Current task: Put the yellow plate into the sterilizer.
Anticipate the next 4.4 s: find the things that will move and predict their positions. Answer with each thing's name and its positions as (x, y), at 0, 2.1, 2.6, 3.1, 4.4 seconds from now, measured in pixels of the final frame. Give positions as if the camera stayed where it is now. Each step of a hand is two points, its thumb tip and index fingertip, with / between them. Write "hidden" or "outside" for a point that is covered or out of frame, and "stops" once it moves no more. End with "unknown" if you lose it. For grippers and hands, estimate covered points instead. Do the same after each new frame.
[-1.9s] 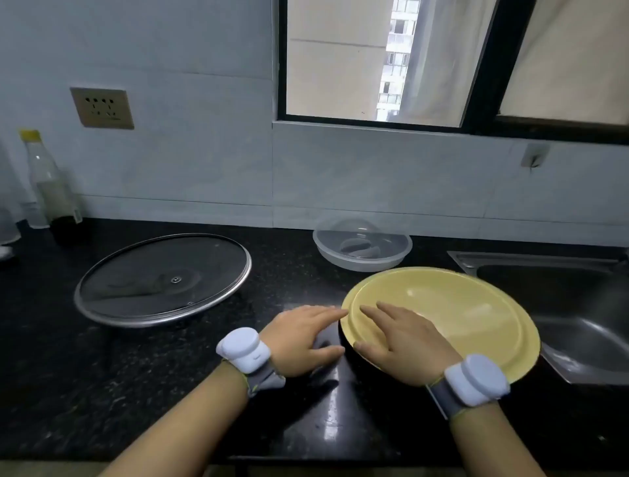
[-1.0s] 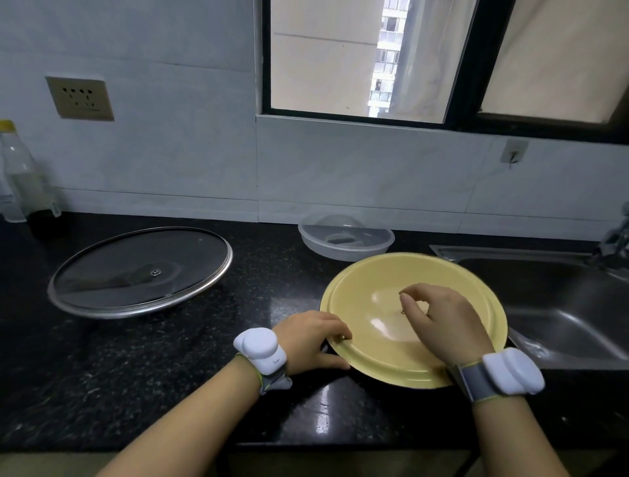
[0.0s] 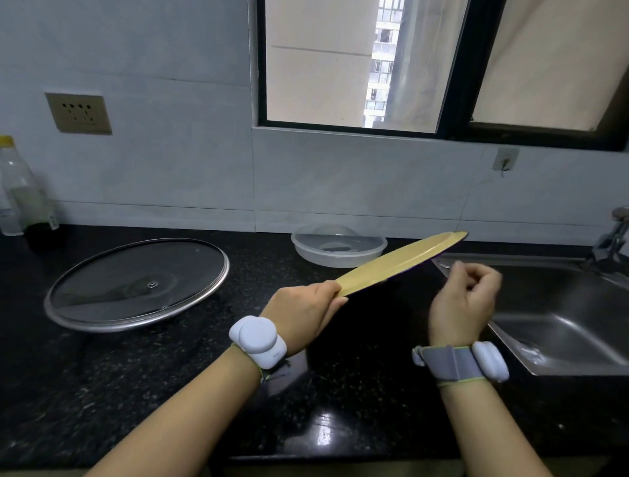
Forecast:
yellow enamel plate: (398, 264) outside hidden hidden outside

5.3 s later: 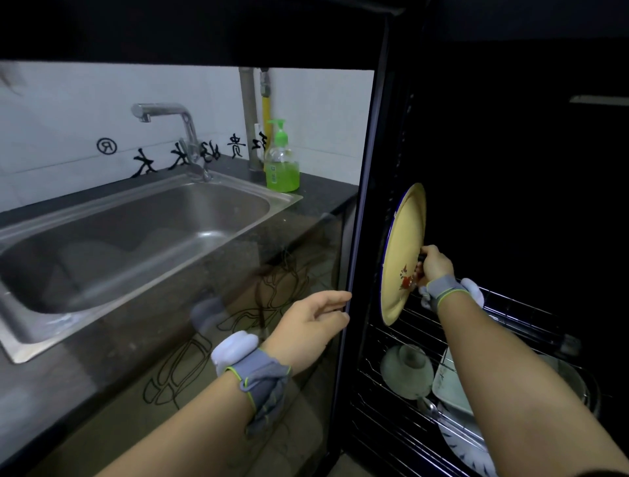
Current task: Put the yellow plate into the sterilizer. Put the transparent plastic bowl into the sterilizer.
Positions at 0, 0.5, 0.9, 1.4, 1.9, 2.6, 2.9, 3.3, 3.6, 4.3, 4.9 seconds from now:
left hand: (347, 313)/(354, 291) (351, 317)/(359, 296) (353, 312)/(364, 301) (297, 316)/(308, 321) outside unknown
right hand: (423, 249)/(419, 263) (433, 241)/(429, 251) (435, 256)/(426, 278) (374, 269)/(370, 293) (60, 431)/outside unknown

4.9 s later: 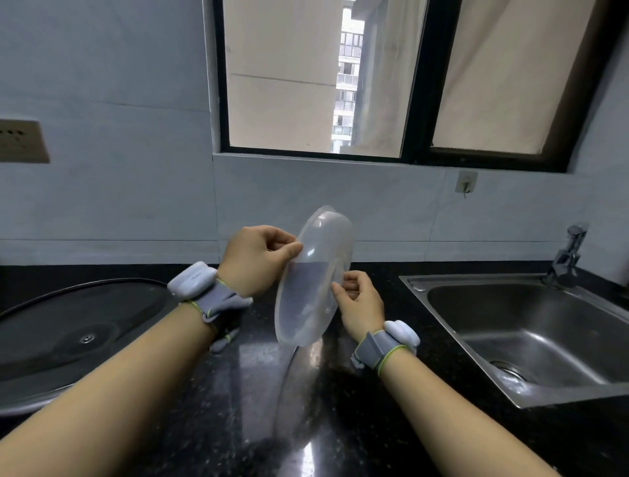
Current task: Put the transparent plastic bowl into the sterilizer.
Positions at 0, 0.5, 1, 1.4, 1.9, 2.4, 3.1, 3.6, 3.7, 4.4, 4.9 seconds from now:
transparent plastic bowl: (313, 277) (343, 294) (452, 384) outside hidden hidden hidden outside outside outside outside
left hand: (303, 243)/(301, 245) (336, 249)/(344, 220) (537, 337)/(512, 239) unknown
right hand: (333, 283)/(339, 276) (366, 295)/(369, 290) (472, 371)/(464, 368) outside unknown

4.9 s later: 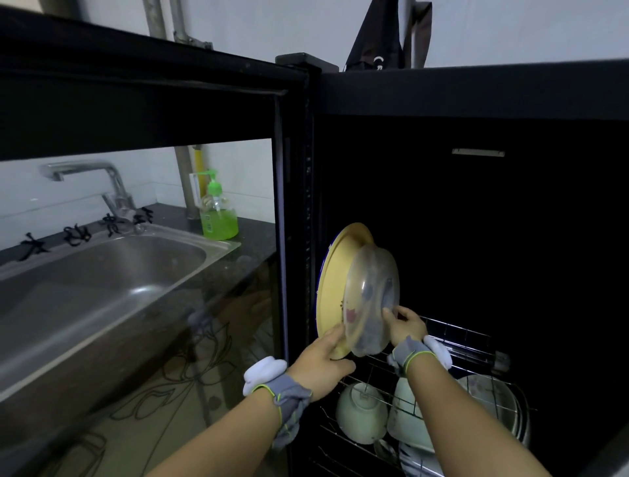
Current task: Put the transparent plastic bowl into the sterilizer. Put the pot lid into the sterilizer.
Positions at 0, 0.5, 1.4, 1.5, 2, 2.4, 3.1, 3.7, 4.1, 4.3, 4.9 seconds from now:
transparent plastic bowl: (371, 300) (372, 308) (385, 310) (386, 312) (375, 306) (377, 306) (371, 313) (318, 471) (318, 471) hidden hidden
left hand: (353, 358)/(348, 317) (347, 364)/(336, 323) (305, 373)/(316, 346) (301, 372)/(312, 347) (300, 362)/(311, 346) (296, 365)/(306, 351) (292, 357)/(304, 345) outside unknown
right hand: (384, 308)/(391, 307) (385, 314)/(395, 308) (382, 322)/(387, 336) (385, 323)/(387, 337) (387, 304)/(391, 308) (392, 302)/(392, 306) (367, 305)/(366, 318) (121, 446)/outside unknown

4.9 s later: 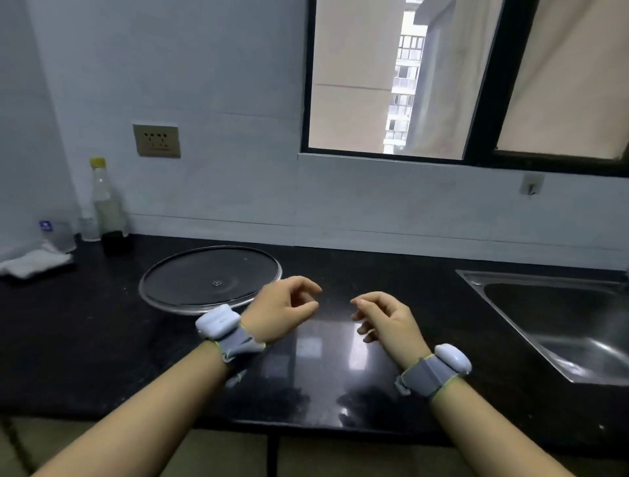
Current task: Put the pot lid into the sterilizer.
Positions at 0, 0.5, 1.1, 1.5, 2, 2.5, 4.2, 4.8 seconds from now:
glass pot lid with metal rim: (210, 279) (211, 277) (246, 262) (266, 259) (316, 273) (428, 309) hidden hidden
left hand: (316, 304)/(323, 293) (255, 297)/(250, 287) (266, 255)/(256, 256) (271, 219)/(263, 227) (337, 216)/(322, 223) (440, 204)/(428, 228) unknown
right hand: (358, 303)/(353, 306) (330, 301)/(324, 305) (291, 291)/(289, 291) (294, 263)/(294, 278) (353, 256)/(347, 274) (456, 266)/(448, 293) unknown

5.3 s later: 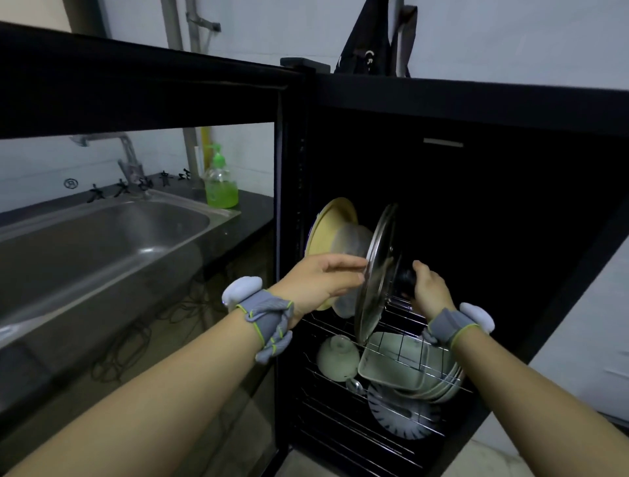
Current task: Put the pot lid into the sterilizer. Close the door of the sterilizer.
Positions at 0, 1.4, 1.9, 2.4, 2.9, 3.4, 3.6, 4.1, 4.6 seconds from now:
glass pot lid with metal rim: (376, 274) (366, 270) (367, 268) (358, 268) (350, 312) stops
black-framed glass sterilizer door: (147, 270) (147, 270) (147, 270) (147, 270) (147, 270) (147, 270) (147, 270) (61, 322) (52, 331)
left hand: (363, 276)/(371, 259) (372, 303)/(360, 276) (372, 302)/(362, 273) (358, 300)/(350, 275) (328, 267)/(332, 260) (296, 224)/(297, 211) (265, 179)/(263, 160) outside unknown
right hand: (417, 259)/(407, 274) (401, 264)/(400, 278) (396, 256)/(399, 268) (388, 259)/(399, 271) (366, 246)/(373, 245) (297, 202)/(290, 207) (266, 165)/(250, 179) outside outside

